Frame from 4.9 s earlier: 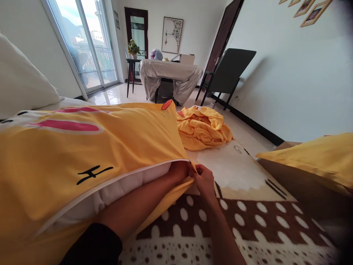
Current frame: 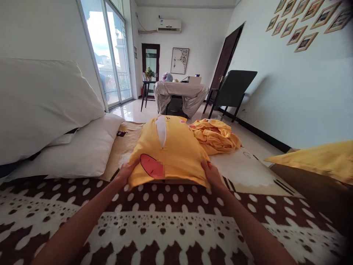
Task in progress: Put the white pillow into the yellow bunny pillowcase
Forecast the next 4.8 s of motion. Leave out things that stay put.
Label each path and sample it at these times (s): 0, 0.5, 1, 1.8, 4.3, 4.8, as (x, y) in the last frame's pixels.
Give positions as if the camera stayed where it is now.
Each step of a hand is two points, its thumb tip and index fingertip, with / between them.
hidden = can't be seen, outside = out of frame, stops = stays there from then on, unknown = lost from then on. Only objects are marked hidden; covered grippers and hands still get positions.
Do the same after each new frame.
right hand: (197, 162)/(196, 168) (201, 169)/(198, 173) (206, 175)/(209, 168) unknown

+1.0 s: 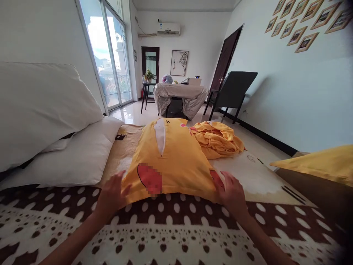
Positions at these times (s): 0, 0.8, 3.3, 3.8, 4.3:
yellow bunny pillowcase: (170, 162) hidden hidden hidden (169, 190)
white pillow: (161, 137) hidden hidden hidden (170, 158)

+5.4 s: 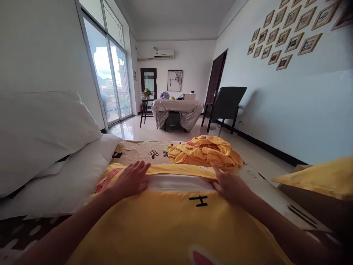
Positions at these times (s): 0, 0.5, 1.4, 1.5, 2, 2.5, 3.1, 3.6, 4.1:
yellow bunny pillowcase: (171, 213) (174, 199) (171, 193) (171, 195) (169, 194) (154, 223) (153, 236) (148, 189) (145, 187)
white pillow: (175, 183) (178, 159) hidden hidden hidden (157, 165) (161, 194) (158, 198) (156, 201)
left hand: (143, 179)/(145, 175) (134, 151)/(137, 154) (130, 185)/(128, 196) (130, 188)/(129, 198) (131, 191)/(130, 194) (99, 154)/(89, 165) unknown
right hand: (213, 180)/(212, 176) (224, 155)/(226, 163) (215, 190)/(220, 192) (215, 185)/(220, 187) (224, 196)/(223, 196) (220, 173)/(225, 172) (207, 190)/(203, 185) (210, 196)/(206, 193) (205, 188)/(199, 186)

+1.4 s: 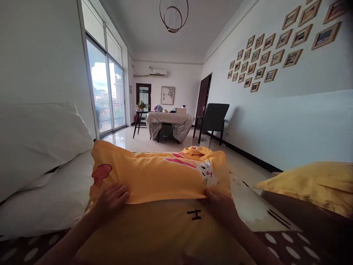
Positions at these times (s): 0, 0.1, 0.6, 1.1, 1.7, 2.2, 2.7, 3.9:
yellow bunny pillowcase: (163, 202) (163, 204) (161, 204) (146, 231) (144, 249) (140, 200) (137, 198) (140, 199)
white pillow: hidden hidden hidden (150, 174) (153, 204) (150, 208) (148, 213) hidden
left hand: (124, 192)/(122, 204) (124, 195)/(122, 206) (124, 200)/(123, 204) (99, 162)/(90, 172) unknown
right hand: (203, 196)/(207, 198) (203, 191)/(207, 194) (210, 201)/(209, 202) (204, 178)/(209, 178) (195, 196)/(192, 191) (198, 202)/(195, 200) (194, 195)/(189, 194) (202, 188)/(196, 183)

